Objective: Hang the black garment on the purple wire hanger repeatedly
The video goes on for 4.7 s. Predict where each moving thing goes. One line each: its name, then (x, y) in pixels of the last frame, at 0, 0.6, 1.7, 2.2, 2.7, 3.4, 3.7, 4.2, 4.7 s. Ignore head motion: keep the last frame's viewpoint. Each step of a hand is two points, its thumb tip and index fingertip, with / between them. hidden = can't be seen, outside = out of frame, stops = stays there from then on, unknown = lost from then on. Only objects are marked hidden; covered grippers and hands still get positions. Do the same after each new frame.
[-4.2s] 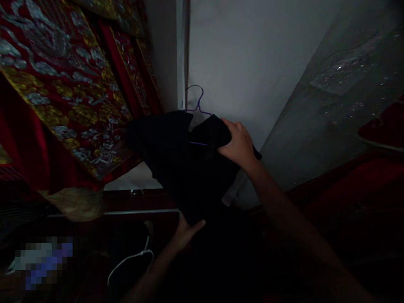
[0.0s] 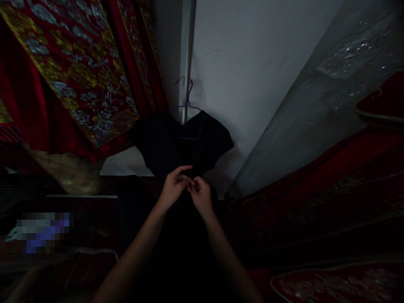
black short-sleeved garment: (186, 198) (181, 192) (181, 190) (195, 190) (177, 211) (175, 216) (182, 221) (177, 196) (185, 199)
left hand: (191, 178)/(192, 170) (195, 124)/(184, 118) (188, 152)/(189, 138) (176, 128)/(177, 125) unknown
right hand: (189, 182)/(190, 186) (192, 183)/(196, 186) (216, 101)/(215, 108) unknown

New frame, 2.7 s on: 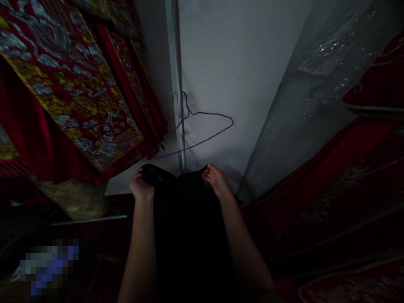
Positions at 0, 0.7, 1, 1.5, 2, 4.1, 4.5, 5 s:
black short-sleeved garment: (186, 227) (185, 233) (192, 238) (183, 210) (192, 213) (193, 200) (196, 193) (176, 239)
purple wire hanger: (191, 119) (191, 119) (191, 119) (191, 119) (191, 119) (184, 120) (188, 109) (157, 156)
right hand: (208, 165)/(207, 168) (177, 179)/(174, 179) (192, 202)/(195, 200) (192, 148)/(193, 147) (205, 149)/(207, 150) (234, 134)/(217, 138) (238, 121)/(231, 127) (192, 204)/(185, 199)

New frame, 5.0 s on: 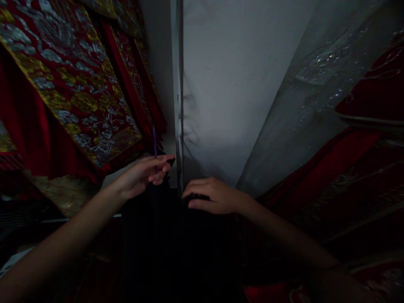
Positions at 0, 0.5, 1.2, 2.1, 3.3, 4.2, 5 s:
black short-sleeved garment: (170, 236) (171, 217) (175, 185) (183, 197) (184, 198) (180, 200) (183, 204)
purple wire hanger: (155, 153) (153, 150) (172, 109) (177, 121) stops
left hand: (166, 158)/(176, 159) (153, 145)/(151, 148) (174, 156)/(172, 137) (188, 185)/(192, 187) (184, 134)/(174, 132) (181, 147)/(176, 126) (178, 160)/(172, 136)
right hand: (188, 202)/(181, 197) (200, 152)/(200, 158) (211, 114)/(211, 121) (200, 183)/(199, 179) (193, 167)/(191, 165) (185, 128)/(184, 132) (188, 118)/(189, 128)

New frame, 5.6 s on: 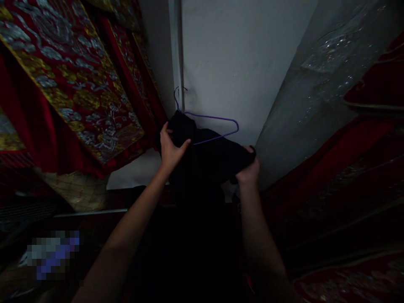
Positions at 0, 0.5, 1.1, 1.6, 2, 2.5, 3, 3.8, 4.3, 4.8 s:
black short-sleeved garment: (199, 198) (190, 214) (183, 229) (192, 233) (199, 227) (170, 212) (177, 207) (183, 197) (182, 193) (180, 190)
left hand: (191, 142)/(169, 124) (176, 136)/(170, 131) (148, 160)/(154, 161) (204, 185)/(212, 175) (195, 182)/(195, 189) (155, 174)/(148, 179) (147, 133)/(154, 135) unknown
right hand: (249, 147)/(250, 153) (213, 161)/(213, 170) (196, 171)/(193, 172) (200, 168)/(197, 170) (207, 169)/(201, 170) (199, 148)/(192, 148) (200, 147)/(197, 149) (225, 125)/(222, 128) unknown

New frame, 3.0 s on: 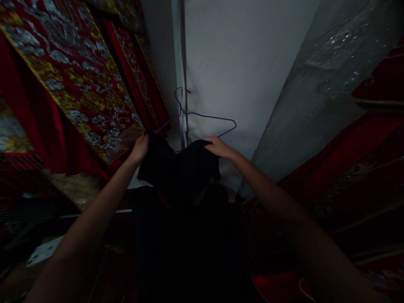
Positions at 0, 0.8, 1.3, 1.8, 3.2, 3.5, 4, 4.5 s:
black short-sleeved garment: (182, 206) (187, 196) (186, 193) (185, 189) (183, 199) (189, 180) (188, 186) (181, 191)
purple wire hanger: (182, 116) (182, 116) (182, 114) (182, 113) (198, 133) (197, 107) (189, 115) (189, 115)
right hand: (203, 146)/(200, 149) (229, 124)/(225, 127) unknown

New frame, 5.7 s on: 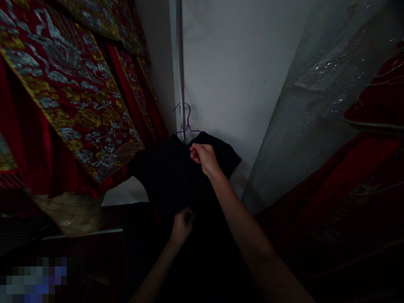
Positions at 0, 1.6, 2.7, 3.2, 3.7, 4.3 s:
black short-sleeved garment: (188, 210) (187, 223) (191, 211) (183, 210) (187, 210) (193, 229)
left hand: (194, 217)/(194, 218) (153, 181)/(154, 183) (179, 203)/(180, 209) (170, 200)/(174, 198) (165, 202)/(167, 204) (154, 168)/(144, 174)
right hand: (192, 146)/(190, 153) (187, 201)/(191, 209) (194, 174)/(193, 174) (192, 159)/(188, 155) (197, 159)/(197, 163) (207, 162)/(206, 165)

